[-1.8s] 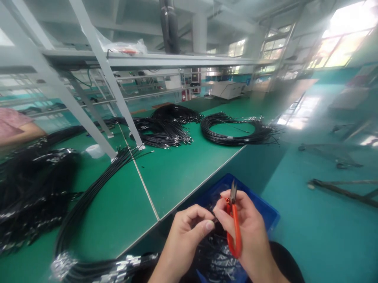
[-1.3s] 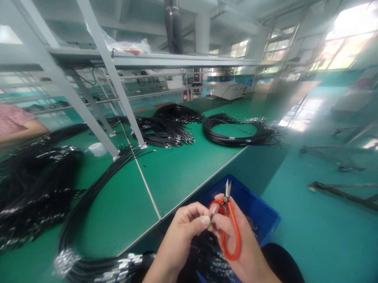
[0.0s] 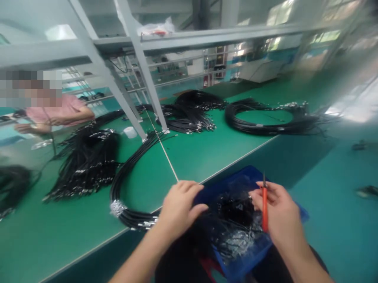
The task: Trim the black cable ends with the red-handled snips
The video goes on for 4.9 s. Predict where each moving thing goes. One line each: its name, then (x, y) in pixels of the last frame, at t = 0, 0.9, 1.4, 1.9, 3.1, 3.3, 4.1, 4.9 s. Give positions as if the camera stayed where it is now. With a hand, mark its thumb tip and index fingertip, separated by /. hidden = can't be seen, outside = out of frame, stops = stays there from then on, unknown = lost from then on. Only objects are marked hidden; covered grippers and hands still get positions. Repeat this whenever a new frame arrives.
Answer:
red-handled snips: (265, 204) outside (337, 218) (282, 200) hidden hidden (245, 218) (229, 187)
taped bundle of black cables: (118, 208) (171, 154) (157, 168) (127, 198) (128, 187) (130, 191) (122, 186) (114, 181)
left hand: (206, 207)/(208, 190) (207, 150)/(204, 151) unknown
right hand: (247, 189)/(256, 183) outside unknown

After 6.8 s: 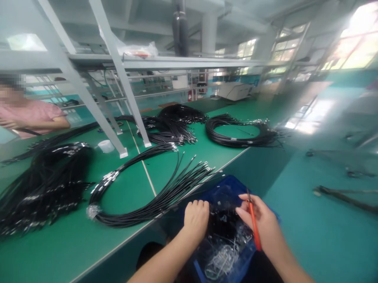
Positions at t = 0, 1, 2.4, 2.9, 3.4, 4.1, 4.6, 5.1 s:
red-handled snips: (253, 220) (260, 218) (249, 233) (250, 234) (250, 230) (255, 230) (250, 229) (239, 230)
single black cable: hidden (237, 210) (226, 218) (226, 221) (224, 214) (220, 213) (225, 218) (224, 216)
left hand: (204, 214)/(208, 212) (232, 211)/(236, 215) (229, 222)/(227, 223) (228, 217)/(226, 220) (215, 213)/(225, 215) (221, 217)/(219, 224) (226, 222)/(222, 230) (227, 222)/(221, 228)
right hand: (237, 207)/(242, 198) (242, 205)/(246, 199) (233, 217)/(237, 211) (233, 218)/(235, 212) (231, 214)/(233, 208) (237, 211)/(242, 206) (232, 211)/(238, 205) (228, 217)/(230, 208)

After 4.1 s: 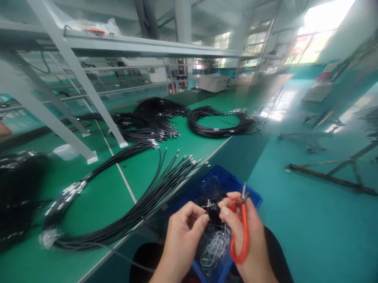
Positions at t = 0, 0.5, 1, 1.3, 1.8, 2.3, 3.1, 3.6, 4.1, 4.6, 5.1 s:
red-handled snips: (242, 222) (237, 223) (227, 226) (224, 226) (226, 242) (224, 239) (229, 238) (236, 234) (230, 225) (230, 231) (233, 238)
left hand: (208, 215)/(206, 222) (213, 220)/(209, 228) (214, 220)/(208, 228) (206, 213)/(205, 221) (206, 210)/(207, 213) (210, 211)/(211, 214) (210, 211)/(211, 215) (208, 211)/(211, 211) (211, 217)/(214, 223) (207, 212)/(208, 218) (206, 212)/(208, 217)
right hand: (223, 205)/(228, 199) (218, 206)/(224, 199) (215, 213)/(216, 204) (218, 216)/(216, 208) (206, 243)/(213, 236) (206, 236)/(214, 230) (211, 229)/(215, 230) (218, 230)/(226, 219) (216, 211)/(224, 203) (215, 219)/(221, 207) (224, 246)/(214, 234)

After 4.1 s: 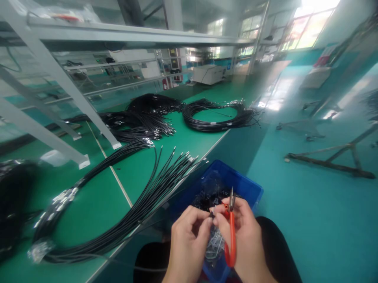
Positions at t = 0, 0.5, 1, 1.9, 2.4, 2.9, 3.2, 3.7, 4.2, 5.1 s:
red-handled snips: (231, 226) (231, 232) (234, 241) (231, 239) (226, 225) (226, 232) (237, 237) (229, 247) (240, 243) (263, 228)
single black cable: (211, 215) (207, 210) (205, 214) (201, 210) (205, 220) (202, 225) (198, 220) (198, 218) (201, 216) hidden
left hand: (210, 218)/(214, 225) (206, 214)/(208, 220) (204, 215)/(207, 220) (199, 212)/(203, 218) (206, 222)/(206, 230) (203, 225)/(201, 236) (198, 221)/(202, 229) (197, 220)/(196, 229) (200, 220)/(201, 227) (208, 209)/(206, 202)
right hand: (216, 212)/(224, 203) (214, 221)/(220, 207) (225, 252)/(214, 238) (221, 248)/(217, 233) (205, 211)/(215, 200) (205, 222)/(212, 204) (219, 239)/(215, 222) (219, 249)/(209, 244) (221, 251)/(220, 237) (239, 212)/(241, 199)

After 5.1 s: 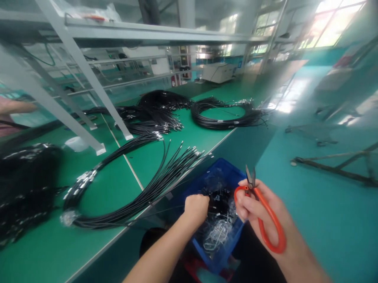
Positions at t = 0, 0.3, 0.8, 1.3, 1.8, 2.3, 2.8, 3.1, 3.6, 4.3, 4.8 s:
red-handled snips: (260, 208) (251, 203) (236, 197) (238, 190) (245, 198) (232, 203) (233, 202) (234, 199) (237, 197) (239, 197) (223, 199)
single black cable: hidden (209, 185) (219, 197) (222, 189) (223, 199) (222, 194) (220, 193) (216, 190) stops
left hand: (210, 198)/(208, 192) (205, 188)/(207, 192) (215, 198)/(220, 203) (218, 192)/(224, 195) (220, 203)/(225, 206) (222, 196)/(220, 200) (220, 190)/(217, 196) (210, 191)/(217, 187) (215, 198)/(217, 204) (216, 196)/(213, 202) (216, 195)/(213, 202)
right hand: (240, 195)/(242, 185) (232, 189)/(240, 182) (222, 186)/(231, 178) (225, 182)/(233, 174) (231, 187)/(239, 179) (219, 193)/(225, 184) (221, 190)/(224, 184) (224, 188)/(225, 184) (226, 184)/(228, 179) (224, 185)/(234, 179) (219, 194)/(223, 184)

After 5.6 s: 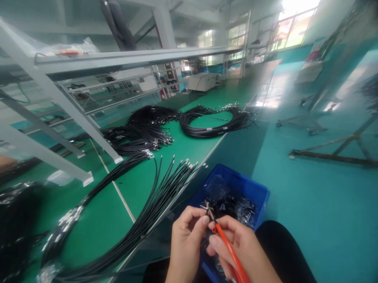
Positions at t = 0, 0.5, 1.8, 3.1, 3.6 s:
red-handled snips: (226, 242) (231, 244) (238, 231) (239, 246) (246, 233)
single black cable: (206, 211) (207, 209) (216, 221) (207, 216) (217, 222)
left hand: (210, 217)/(210, 220) (208, 214)/(208, 215) (215, 225)/(217, 232) (208, 221)/(207, 224) (214, 225)/(215, 233)
right hand: (205, 233)/(209, 233) (214, 245)/(217, 242) (217, 217)/(225, 204) (224, 256)/(221, 245) (223, 216)/(227, 205)

